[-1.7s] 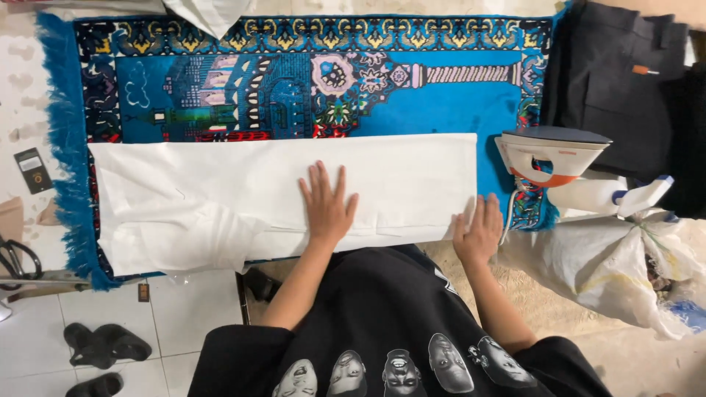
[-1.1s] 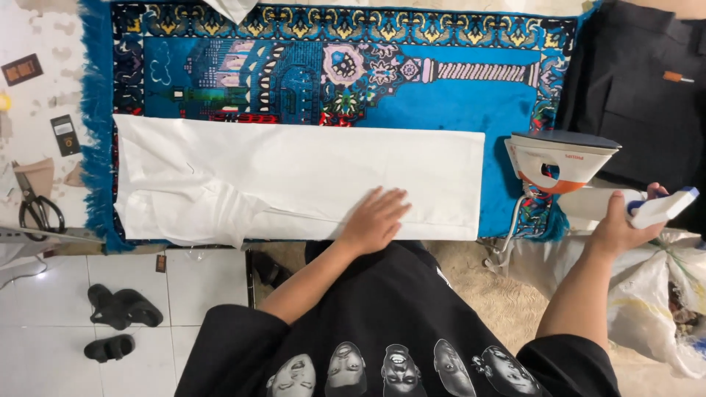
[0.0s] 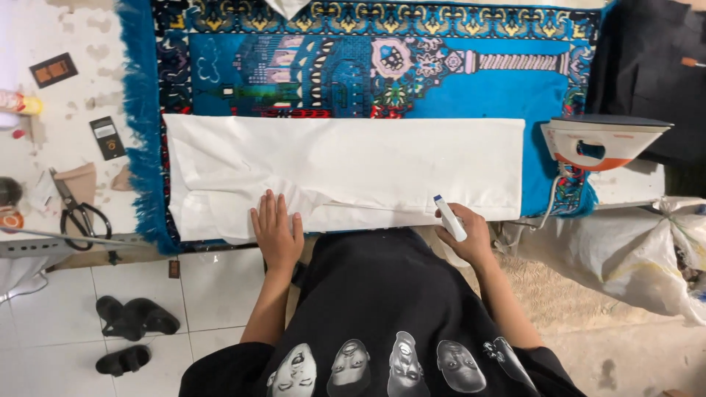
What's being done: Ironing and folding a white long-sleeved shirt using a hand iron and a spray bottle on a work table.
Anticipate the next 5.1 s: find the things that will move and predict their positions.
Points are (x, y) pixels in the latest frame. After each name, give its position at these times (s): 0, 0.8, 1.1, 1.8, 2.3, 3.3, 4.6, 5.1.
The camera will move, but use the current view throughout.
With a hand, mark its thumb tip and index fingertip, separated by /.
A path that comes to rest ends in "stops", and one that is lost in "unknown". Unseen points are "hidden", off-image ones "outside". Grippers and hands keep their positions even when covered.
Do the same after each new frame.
white iron with orange handle: (601, 143) (601, 143) (601, 143) (601, 143) (601, 143) (601, 143) (570, 156) (447, 164)
white spray bottle: (452, 226) (324, 188) (305, 185) (429, 213) (443, 221) (659, 195) (661, 167) (661, 167)
left hand: (298, 214)/(282, 196) (205, 175)/(192, 165) (255, 169)/(241, 168) (129, 247)/(153, 249) (278, 285)/(276, 290) (360, 291)/(361, 296) (360, 202)/(355, 187) (420, 153)/(410, 125)
right hand: (437, 229)/(437, 215) (309, 200)/(303, 180) (292, 198)/(284, 180) (412, 204)/(416, 193) (430, 212)/(436, 202) (673, 185)/(690, 194) (578, 168)/(583, 169) (452, 160)/(462, 170)

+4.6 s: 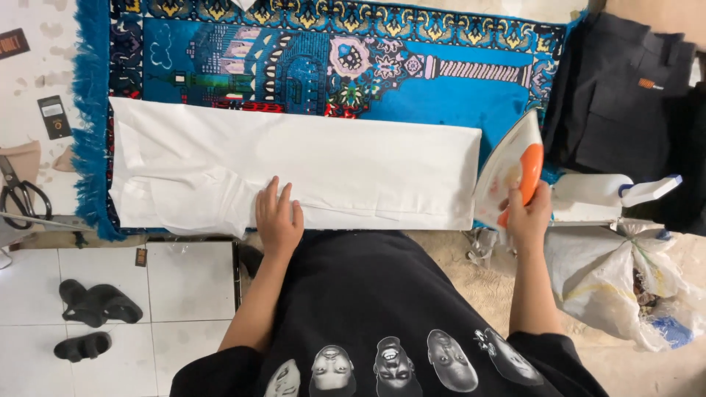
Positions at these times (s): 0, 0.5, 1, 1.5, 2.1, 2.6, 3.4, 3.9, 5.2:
white iron with orange handle: (514, 171) (394, 170) (407, 166) (441, 157) (455, 181) (396, 168) (418, 182) (421, 183) (414, 162)
left hand: (295, 201)/(290, 186) (362, 156)/(356, 128) (365, 162)/(356, 130) (334, 139)/(318, 110) (170, 116)/(151, 104) (282, 140)/(268, 115) (369, 196)/(361, 160) (357, 191)/(345, 158) (341, 142)/(335, 116)
right hand: (517, 184)/(522, 185) (394, 166)/(406, 177) (404, 166)/(419, 172) (442, 155)/(451, 164) (455, 179)/(462, 183) (397, 181)/(406, 167) (421, 198)/(430, 176) (429, 198)/(426, 182) (416, 179)/(422, 165)

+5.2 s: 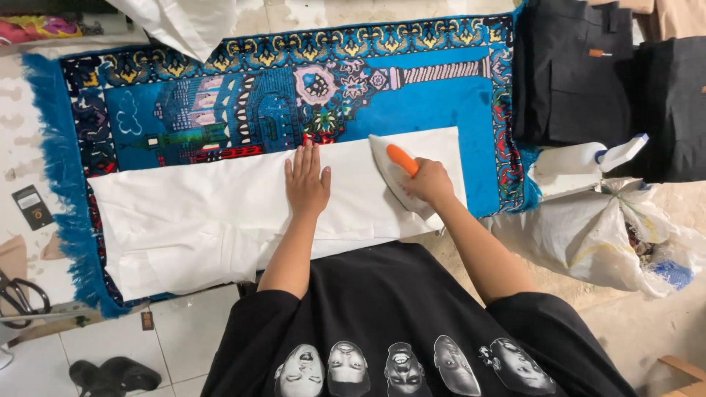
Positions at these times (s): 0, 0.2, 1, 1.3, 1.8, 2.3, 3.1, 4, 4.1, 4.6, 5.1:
white iron with orange handle: (402, 172) (444, 158) (448, 158) (411, 195) (401, 202) (447, 172) (453, 166) (415, 175) (399, 170) (371, 152) (363, 152)
left hand: (327, 169)/(316, 146) (327, 169)/(316, 145) (378, 217)/(367, 186) (374, 223)/(363, 194) (371, 225)/(360, 196) (370, 226)/(380, 208) (370, 225)/(373, 202) (306, 186)/(288, 167) (269, 177)/(248, 161) (131, 176)/(87, 172) (121, 168)/(113, 174)
right hand: (408, 189)/(410, 174) (448, 163)/(453, 155) (451, 166)/(451, 158) (425, 208)/(422, 201) (410, 225)/(414, 211) (451, 179)/(457, 174) (456, 173)/(460, 170) (426, 186)/(425, 176) (412, 181)/(408, 168) (386, 166)/(384, 142) (363, 146)/(383, 146)

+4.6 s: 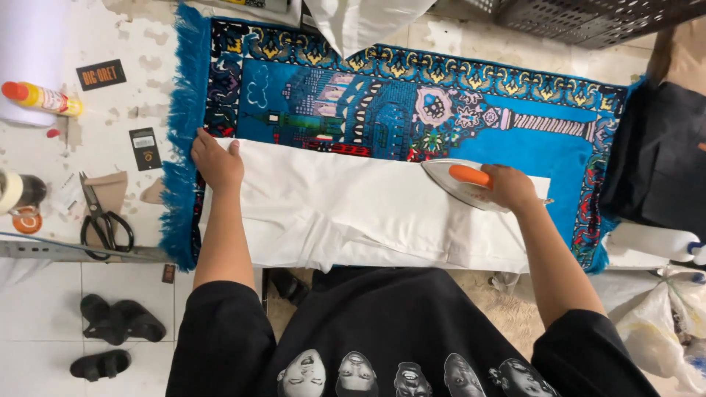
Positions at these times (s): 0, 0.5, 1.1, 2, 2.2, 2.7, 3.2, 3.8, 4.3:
white iron with orange handle: (466, 181) (457, 178) (380, 165) (330, 162) (289, 157) (276, 148) (437, 186) (390, 192) (398, 216)
left hand: (235, 143)/(199, 129) (229, 133)/(219, 136) (218, 127)/(210, 132) (244, 170)/(213, 149) (235, 171)/(208, 150) (228, 170)/(209, 149) (239, 169)/(206, 151) (328, 211)/(304, 186) (327, 216)/(303, 191)
right hand: (479, 198)/(481, 175) (463, 174)/(478, 178) (376, 170)/(398, 163) (325, 166)/(346, 156) (282, 160)/(309, 154) (267, 151)/(298, 144) (434, 187)/(452, 185) (384, 193)/(405, 192) (393, 221)/(419, 221)

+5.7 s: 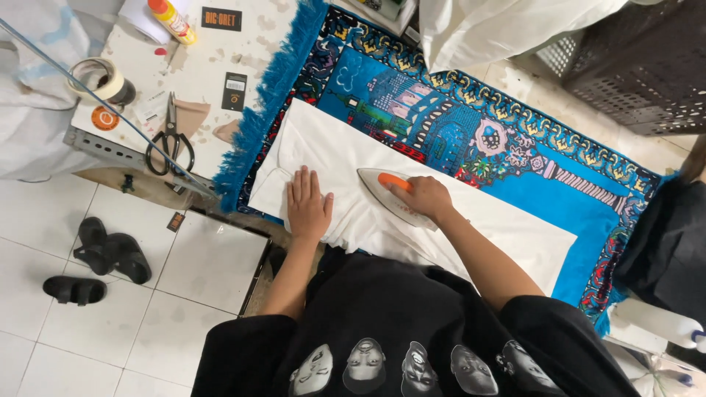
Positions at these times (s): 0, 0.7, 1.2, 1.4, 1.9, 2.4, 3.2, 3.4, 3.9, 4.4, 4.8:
white iron with orange handle: (394, 193) (319, 133) (316, 118) (343, 133) (426, 180) (416, 199) (536, 242) (522, 234) (478, 230) (481, 204) (452, 184)
left hand: (331, 193)/(315, 173) (325, 190)/(299, 167) (322, 188)/(297, 168) (325, 189)/(299, 168) (325, 189)/(298, 167) (326, 190)/(299, 167) (341, 195)/(332, 169) (423, 252)/(437, 231) (418, 252)/(412, 235) (412, 254)/(414, 243) (411, 254)/(415, 244)
right hand: (386, 185)/(405, 192) (307, 125)/(335, 134) (303, 111)/(334, 121) (332, 126)/(362, 136) (422, 169)/(440, 186) (413, 197)/(438, 207) (536, 232)/(545, 241) (522, 231)/(531, 237) (475, 236)/(490, 237) (479, 206)/(490, 210) (446, 179)/(459, 185)

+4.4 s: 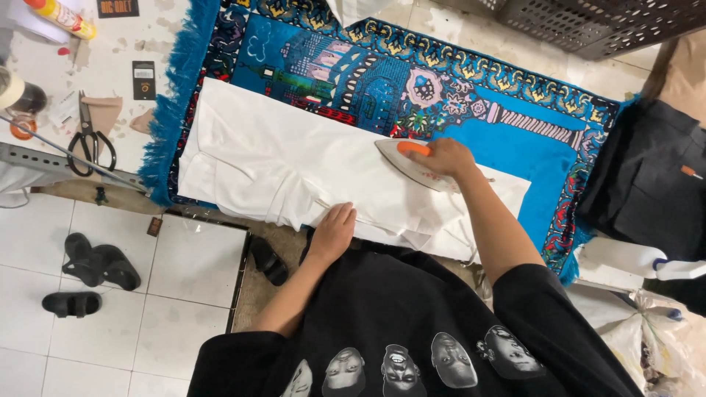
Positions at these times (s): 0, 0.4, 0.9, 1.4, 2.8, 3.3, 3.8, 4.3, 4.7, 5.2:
white iron with orange handle: (413, 159) (376, 142) (488, 198) (583, 199) (491, 217) (498, 225) (471, 206) (361, 143) (349, 133) (340, 134)
left hand: (353, 221)/(353, 210) (353, 221)/(356, 210) (363, 224)/(365, 208) (462, 254)/(472, 242) (427, 213)/(424, 188) (424, 214)/(411, 183) (340, 162)/(330, 141) (254, 111)/(242, 98) (238, 107)/(222, 85) (217, 132)/(198, 111)
right hand: (407, 160)/(426, 164) (364, 137)/(388, 142) (485, 197)/(502, 199) (588, 205)/(586, 223) (492, 217)/(500, 223) (492, 231)/(503, 220) (478, 216)/(475, 197) (372, 151)/(371, 136) (360, 141)/(361, 123) (351, 143)/(349, 127)

